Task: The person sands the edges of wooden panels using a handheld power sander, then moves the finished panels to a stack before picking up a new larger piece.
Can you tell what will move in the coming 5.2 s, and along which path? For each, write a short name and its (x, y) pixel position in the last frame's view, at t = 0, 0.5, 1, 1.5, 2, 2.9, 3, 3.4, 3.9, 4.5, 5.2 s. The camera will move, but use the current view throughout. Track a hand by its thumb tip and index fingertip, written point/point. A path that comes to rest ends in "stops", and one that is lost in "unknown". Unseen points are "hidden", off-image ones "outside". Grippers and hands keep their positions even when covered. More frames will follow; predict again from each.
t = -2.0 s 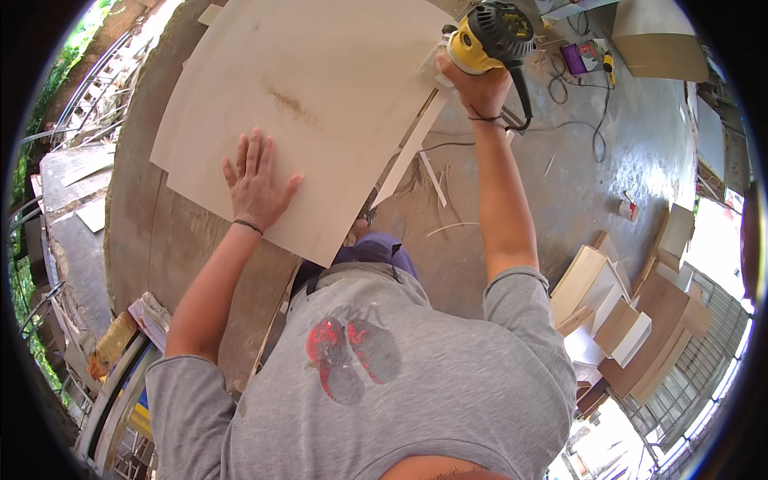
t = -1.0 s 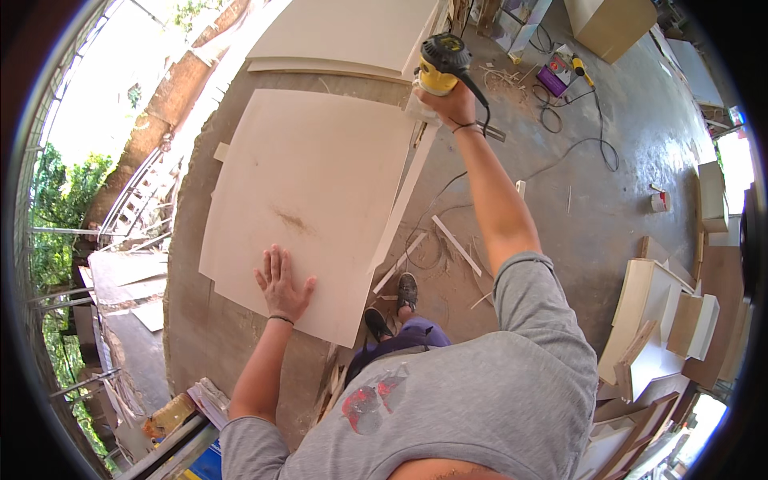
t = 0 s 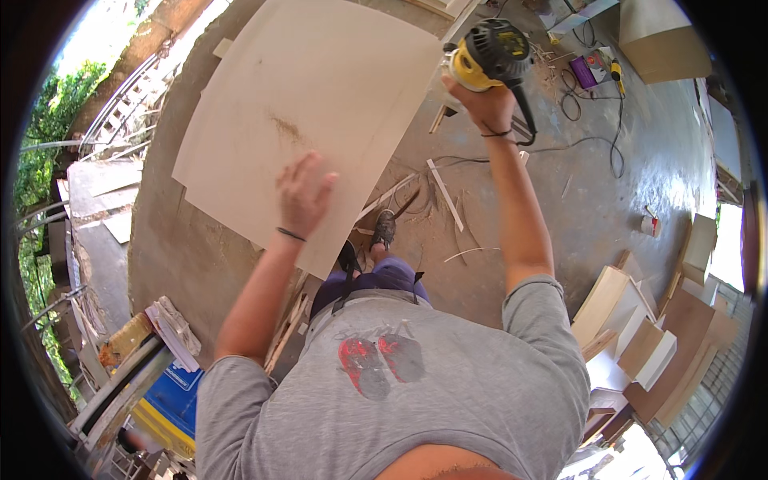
yellow and black handheld power tool: (486, 60) (472, 63) (444, 114) (392, 211) (341, 288) (477, 354) (480, 353) (485, 343) (485, 332) (406, 227) (397, 206)
pale wooden panel with a brown smudge: (306, 130) (306, 130) (306, 130) (306, 130) (301, 133) (279, 169) (273, 162) (256, 191) (266, 202) (269, 189) (250, 210)
left hand: (332, 177)/(318, 155) (315, 171)/(291, 142) (322, 166)/(297, 137) (326, 158)/(299, 129) (327, 146)/(302, 117) (248, 262)/(256, 231) (216, 255)/(225, 225) (365, 216)/(348, 167) (351, 269)/(350, 222) (274, 251)/(259, 208) (281, 237)/(269, 196)
right hand: (446, 82)/(465, 62) (431, 83)/(453, 68) (397, 137)/(421, 113) (352, 230)/(360, 206) (326, 296)/(340, 265) (440, 337)/(480, 336) (446, 336)/(484, 335) (448, 327)/(492, 324) (447, 321)/(488, 312) (364, 245)/(376, 227) (349, 227)/(374, 202)

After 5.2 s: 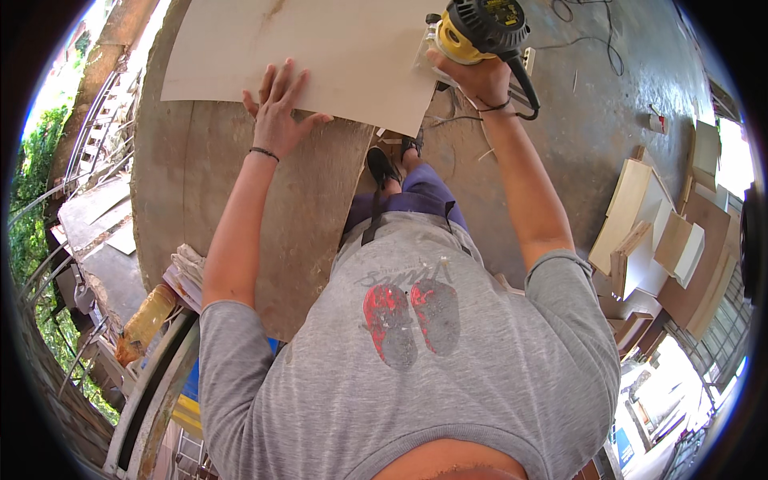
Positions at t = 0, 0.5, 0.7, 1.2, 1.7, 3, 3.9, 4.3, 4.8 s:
yellow and black handheld power tool: (478, 30) (460, 82) (451, 109) (463, 168) (534, 169) (460, 125) (485, 4) outside outside
pale wooden panel with a brown smudge: (310, 42) (310, 42) (310, 42) (310, 42) (326, 36) (320, 31) stops
left hand: (327, 117)/(307, 71) (330, 115)/(307, 69) (331, 116)/(307, 68) (345, 102)/(318, 67) (410, 137)/(403, 98) (352, 52)/(315, 26) unknown
right hand: (428, 60)/(448, 34) (413, 111)/(426, 86) (406, 135)/(413, 110) (408, 181)/(422, 158) (482, 170)/(506, 151) (417, 132)/(434, 94) (433, 33)/(450, 5) (443, 1)/outside outside

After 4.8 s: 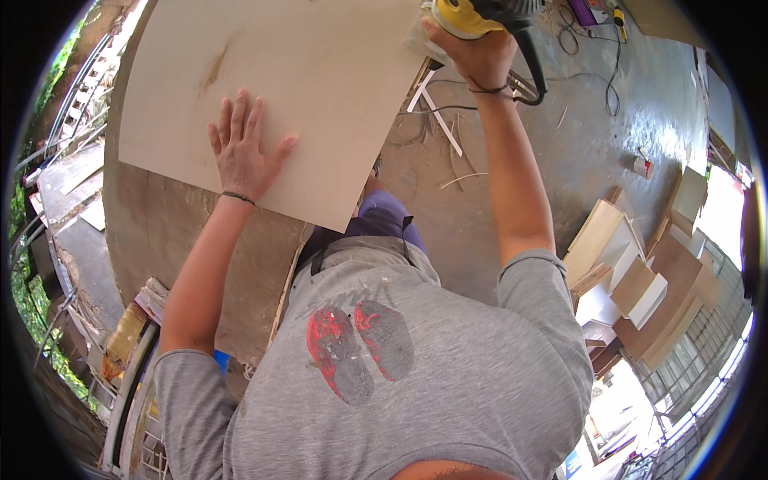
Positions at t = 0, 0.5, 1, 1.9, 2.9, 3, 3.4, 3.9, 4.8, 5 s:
yellow and black handheld power tool: (478, 14) outside (562, 35) (402, 164) (489, 22) (494, 10) outside (463, 72) (390, 205) (382, 214)
left hand: (288, 136)/(259, 96) (284, 139)/(256, 101) (341, 128)/(323, 78) (364, 6)/(355, 1) (375, 4)/(370, 1) (376, 4)/(370, 1) (375, 5)/outside (286, 217)/(287, 160) (290, 190)/(289, 148) (293, 187)/(292, 145)
right hand: (424, 35)/(446, 7) (423, 15)/outside (510, 31)/(530, 22) (390, 145)/(396, 123) (422, 44)/(447, 17) (430, 30)/(459, 6) (467, 5)/outside (402, 96)/(423, 73) (340, 215)/(350, 199) (338, 224)/(346, 209)

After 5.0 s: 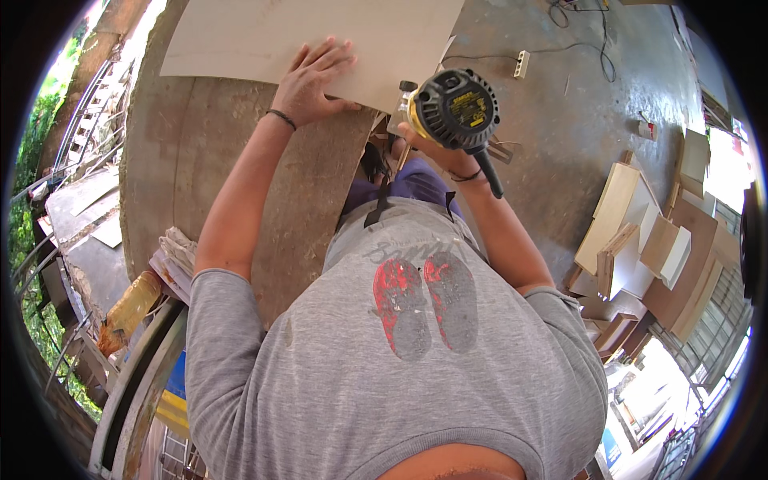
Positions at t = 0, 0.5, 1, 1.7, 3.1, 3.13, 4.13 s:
yellow and black handheld power tool: (450, 110) (500, 148) (588, 190) (589, 179) (521, 114) (522, 114) (583, 59)
pale wooden panel with a brown smudge: (312, 30) (324, 8) outside (328, 9) (385, 39) stops
left hand: (353, 102)/(354, 58) (402, 121)/(412, 98) (444, 93)/(448, 81) (205, 102)/(191, 132) (397, 25)/outside (397, 25)/outside unknown
right hand: (404, 127)/(414, 108) (448, 158)/(471, 135) (556, 174)/(591, 174) (552, 166)/(582, 161) (473, 92)/(503, 69) (474, 91)/(504, 68) (536, 51)/(561, 43)

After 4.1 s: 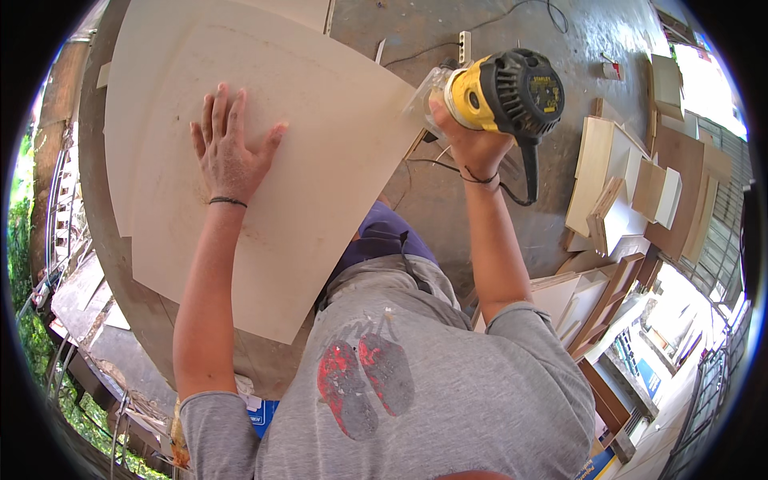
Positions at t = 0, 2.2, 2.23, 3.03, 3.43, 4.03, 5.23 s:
yellow and black handheld power tool: (500, 95) (607, 185) (606, 184) (600, 213) (620, 207) (637, 171) (615, 160)
pale wooden panel with a brown smudge: (262, 162) (67, 97) (82, 78) hidden hidden hidden hidden
plain pale wooden panel: (126, 108) (126, 108) (126, 108) (126, 108) (126, 108) (126, 108) (191, 110)
right hand: (433, 106)/(465, 81) (601, 170)/(603, 174) (601, 171)/(602, 175) (600, 194)/(599, 207) (616, 183)/(616, 196) (633, 152)/(636, 167) (601, 149)/(615, 148)

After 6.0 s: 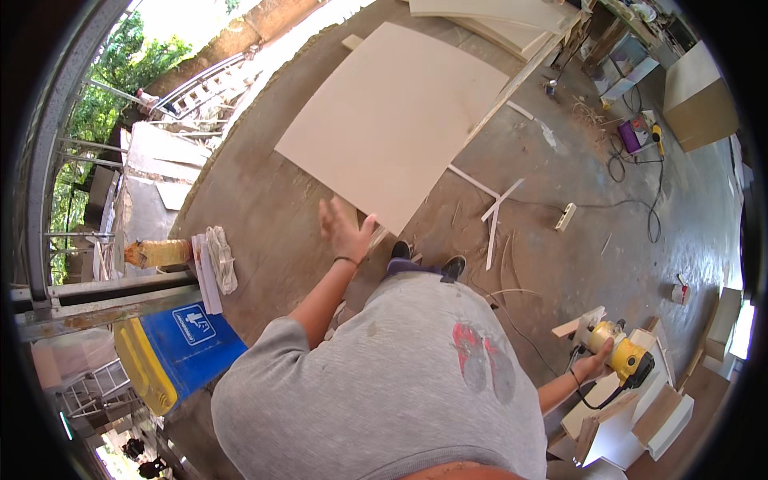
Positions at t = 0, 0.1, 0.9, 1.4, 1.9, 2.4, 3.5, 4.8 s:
yellow and black handheld power tool: (622, 353) (622, 345) (640, 306) (639, 303) (637, 294) (635, 302) (636, 319) (639, 326)
flat tan wooden slat: (347, 211) (345, 221) (360, 221) (402, 220) (402, 220) (402, 220) hidden hidden
left hand: (374, 220)/(340, 202) (365, 239)/(332, 226) (363, 230)/(377, 240) (380, 208)/(379, 211) (369, 212)/(372, 212) (395, 243)/(373, 231) (409, 201)/(401, 163) (336, 175)/(341, 176)
right hand: (610, 336)/(620, 345) (613, 330)/(623, 339) (626, 294)/(641, 295) (626, 293)/(639, 294) (624, 287)/(637, 284) (620, 293)/(635, 291) (621, 310)/(638, 308) (626, 320)/(642, 316)

